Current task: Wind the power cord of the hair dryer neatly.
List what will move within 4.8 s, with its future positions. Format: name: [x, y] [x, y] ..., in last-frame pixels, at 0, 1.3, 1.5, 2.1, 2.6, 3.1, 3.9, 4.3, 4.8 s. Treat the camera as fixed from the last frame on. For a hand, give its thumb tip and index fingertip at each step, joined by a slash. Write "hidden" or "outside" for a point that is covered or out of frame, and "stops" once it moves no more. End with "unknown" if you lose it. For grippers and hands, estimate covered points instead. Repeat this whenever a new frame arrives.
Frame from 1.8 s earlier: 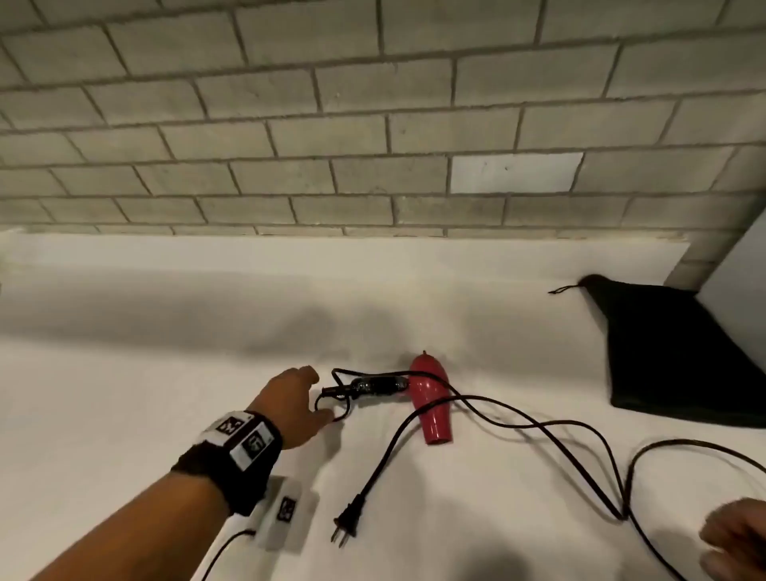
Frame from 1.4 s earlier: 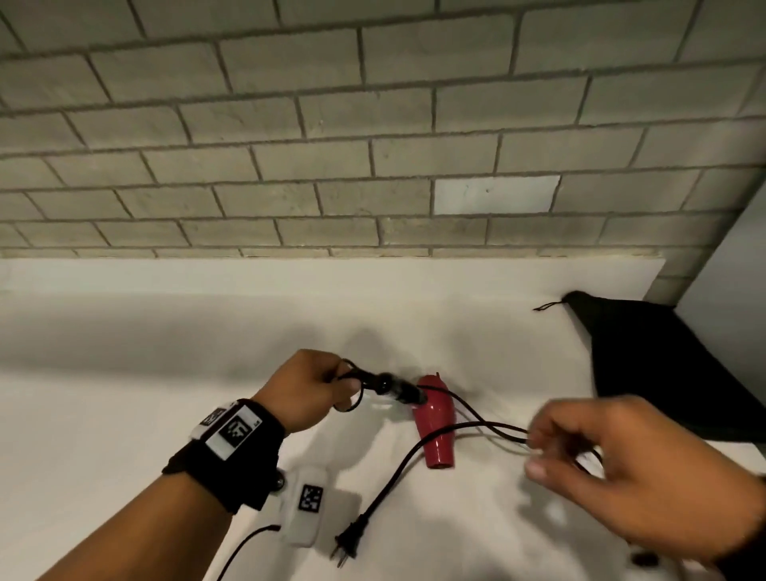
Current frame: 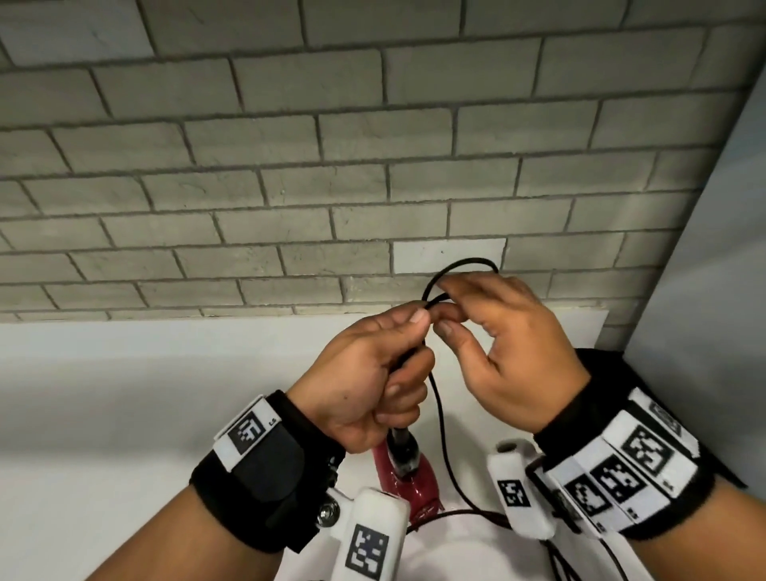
red hair dryer: [410, 482] [384, 539] [384, 539] [345, 452] [402, 532] [386, 529] [424, 533] [373, 490] [407, 513]
black power cord: [433, 294] [389, 336] [378, 323] [387, 365] [400, 361] [417, 371] [426, 352] [432, 379] [371, 316]
left hand: [426, 314]/[461, 321] [383, 325]/[405, 368] [372, 300]/[434, 303] [370, 287]/[402, 302] [411, 321]/[410, 393] [414, 348]/[384, 410] [428, 328]/[476, 367] [442, 341]/[489, 388] [345, 268]/[419, 260]
right hand: [441, 322]/[425, 302] [390, 312]/[381, 305] [402, 314]/[381, 328] [376, 378]/[404, 397] [384, 314]/[448, 342] [383, 307]/[398, 380] [425, 310]/[451, 325] [422, 328]/[445, 353] [407, 328]/[395, 347]

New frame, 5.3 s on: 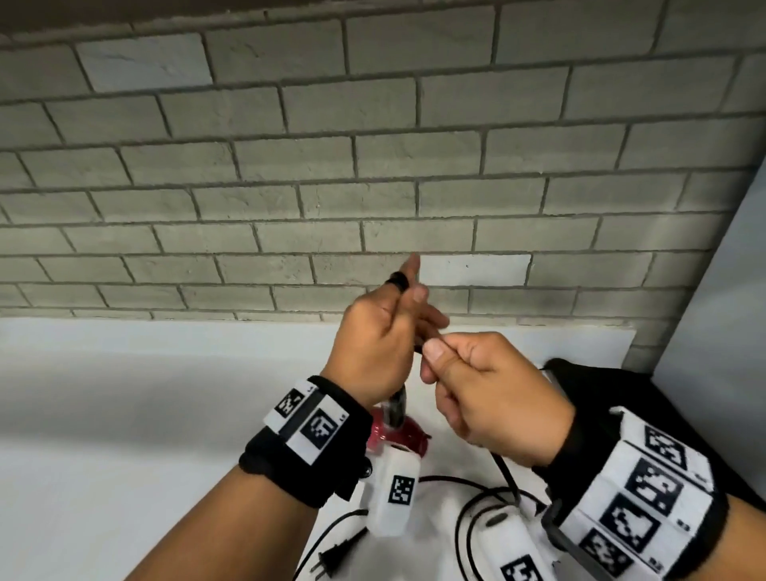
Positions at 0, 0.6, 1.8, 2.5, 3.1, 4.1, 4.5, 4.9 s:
red hair dryer: [399, 434] [441, 542] [429, 540] [437, 479] hidden [368, 435] [427, 531] [423, 508]
black power cord: [413, 335] [416, 348] [435, 319] [395, 321] [413, 259] [439, 315] [437, 347] [411, 312]
left hand: [417, 285]/[426, 292] [423, 300]/[451, 379] [415, 278]/[466, 308] [372, 244]/[400, 239] [428, 265]/[442, 270] [433, 320]/[465, 340] [426, 284]/[439, 329] [385, 269]/[431, 305]
right hand: [425, 342]/[427, 382] [419, 312]/[428, 325] [437, 280]/[429, 326] [416, 349]/[412, 369] [423, 319]/[436, 348] [418, 283]/[464, 331] [413, 247]/[438, 330] [421, 289]/[429, 287]

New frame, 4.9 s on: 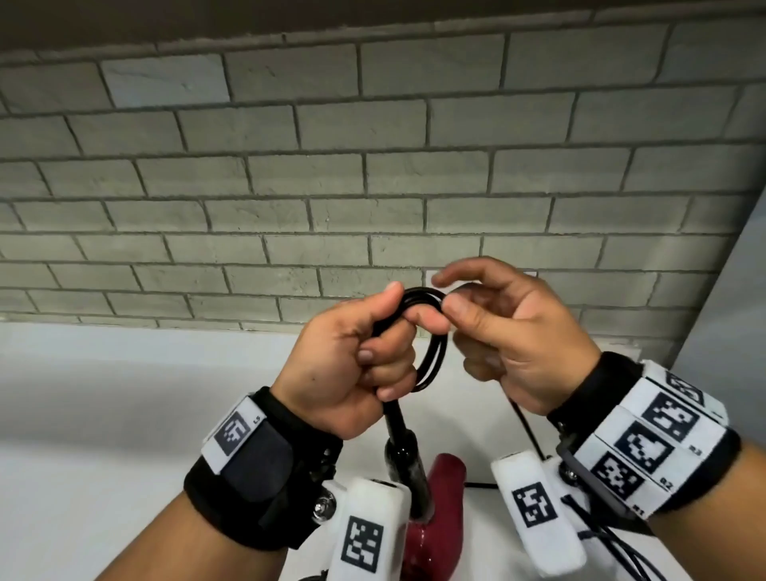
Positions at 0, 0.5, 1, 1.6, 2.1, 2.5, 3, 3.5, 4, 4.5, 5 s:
red hair dryer: [437, 527] [427, 510] [408, 484] [429, 474] [390, 429] [381, 422] [403, 460] [393, 463] [422, 475] [429, 487] [400, 462]
black power cord: [425, 329] [412, 299] [388, 286] [378, 266] [391, 246] [421, 281] [435, 317] [454, 331] [453, 362] [446, 325] [409, 310]
left hand: [401, 286]/[445, 323] [371, 258]/[432, 275] [346, 247]/[409, 252] [350, 234]/[408, 233] [406, 253]/[410, 232] [432, 284]/[435, 299] [455, 344]/[455, 329] [462, 330]/[485, 359] [441, 316]/[476, 360] [438, 281]/[454, 335] [376, 259]/[434, 294]
right hand: [435, 307]/[443, 305] [441, 296]/[449, 337] [440, 294]/[441, 287] [430, 327]/[423, 340] [417, 331]/[432, 363] [438, 316]/[436, 344] [461, 335]/[489, 351] [438, 312]/[477, 342] [424, 296]/[464, 310] [424, 275]/[448, 332] [441, 299]/[446, 330]

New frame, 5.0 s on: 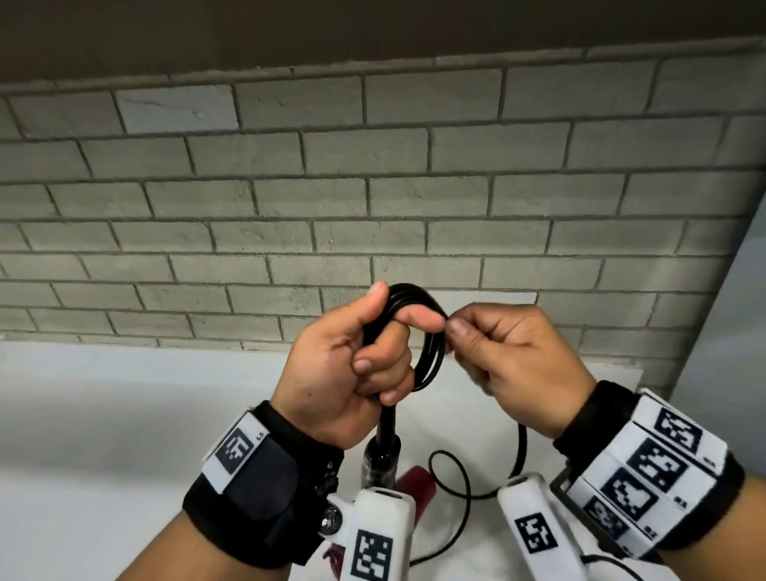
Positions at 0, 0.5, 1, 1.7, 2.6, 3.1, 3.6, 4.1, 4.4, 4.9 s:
red hair dryer: [410, 491] [410, 513] [422, 504] [418, 521] [334, 464] [339, 460] [396, 492] [372, 467] [409, 468] [401, 481]
black power cord: [416, 335] [393, 329] [417, 342] [395, 330] [280, 264] [257, 254] [385, 318] [406, 329] [417, 327] [398, 311]
left hand: [385, 286]/[442, 320] [358, 281]/[407, 314] [392, 300]/[426, 344] [361, 289]/[416, 305] [233, 227]/[286, 227] [223, 215]/[277, 219] [357, 273]/[393, 310] [389, 293]/[417, 344] [413, 304]/[429, 351] [360, 269]/[424, 285]
right hand: [448, 323]/[453, 355] [466, 313]/[461, 330] [454, 346]/[461, 368] [432, 324]/[423, 341] [478, 345]/[455, 323] [475, 298]/[507, 346] [403, 306]/[393, 287] [413, 290]/[385, 303] [429, 278]/[426, 351] [425, 327]/[414, 351]

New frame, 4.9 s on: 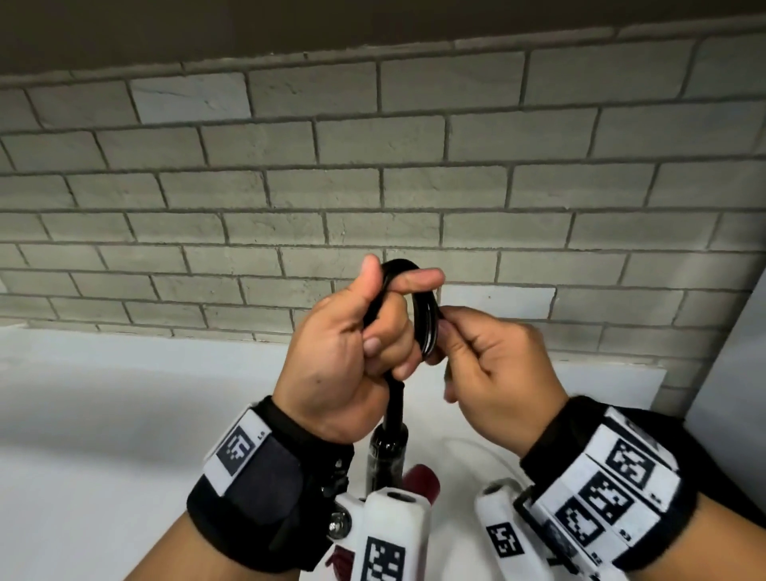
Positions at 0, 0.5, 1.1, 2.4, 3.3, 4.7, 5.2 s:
red hair dryer: [414, 484] [397, 455] hidden [415, 488] [428, 523] [410, 473] [425, 473]
black power cord: [413, 305] [397, 278] [431, 306] [471, 377] [460, 388] [393, 279] [375, 260]
left hand: [374, 261]/[441, 279] [409, 271]/[421, 255] [446, 313]/[460, 327] [472, 380]/[482, 407] [454, 354]/[486, 411] [356, 223]/[430, 259] [354, 227]/[399, 228]
right hand: [441, 322]/[429, 348] [425, 351]/[425, 386] [448, 357]/[459, 373] [467, 368]/[503, 389] [451, 327]/[478, 355] [431, 257]/[408, 259] [415, 346]/[398, 347]

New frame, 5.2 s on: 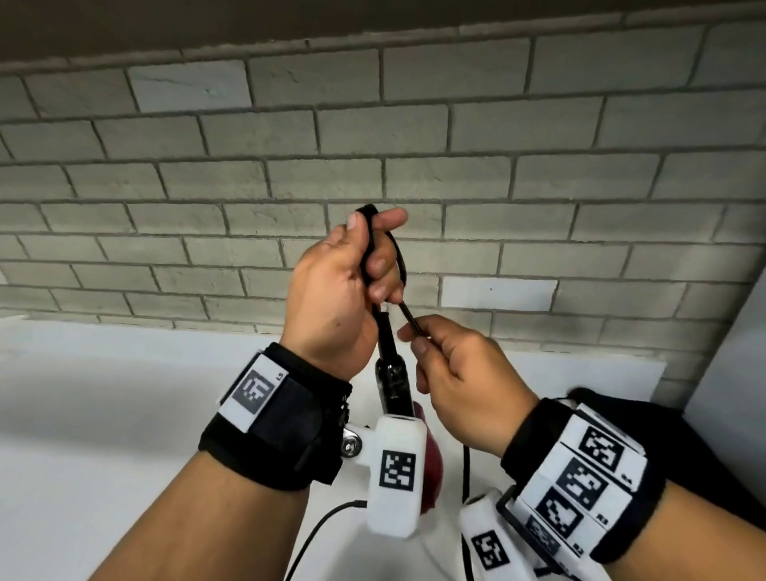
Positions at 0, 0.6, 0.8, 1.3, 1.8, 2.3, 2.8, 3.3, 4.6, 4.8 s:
red hair dryer: [429, 461] [407, 432] [418, 439] [441, 498] [428, 467] [444, 463] [469, 502] [435, 431] [450, 464] [471, 509]
black power cord: [378, 249] [428, 307] [449, 339] [465, 397] [466, 383] [456, 358] [457, 347] [414, 278] [493, 390] [483, 389]
left hand: [358, 215]/[403, 217] [449, 317]/[445, 320] [464, 342]/[459, 372] [463, 361]/[490, 412] [452, 349]/[476, 408] [438, 322]/[464, 372] [434, 304]/[502, 336] [377, 244]/[441, 250] [490, 354]/[493, 406] [477, 349]/[479, 402]
right hand: [418, 336]/[401, 337] [453, 358]/[449, 380] [467, 380]/[478, 388] [450, 373]/[490, 403] [462, 325]/[507, 369] [471, 319]/[456, 372] [475, 294]/[438, 342] [471, 357]/[468, 368] [497, 341]/[556, 377] [488, 340]/[526, 382]

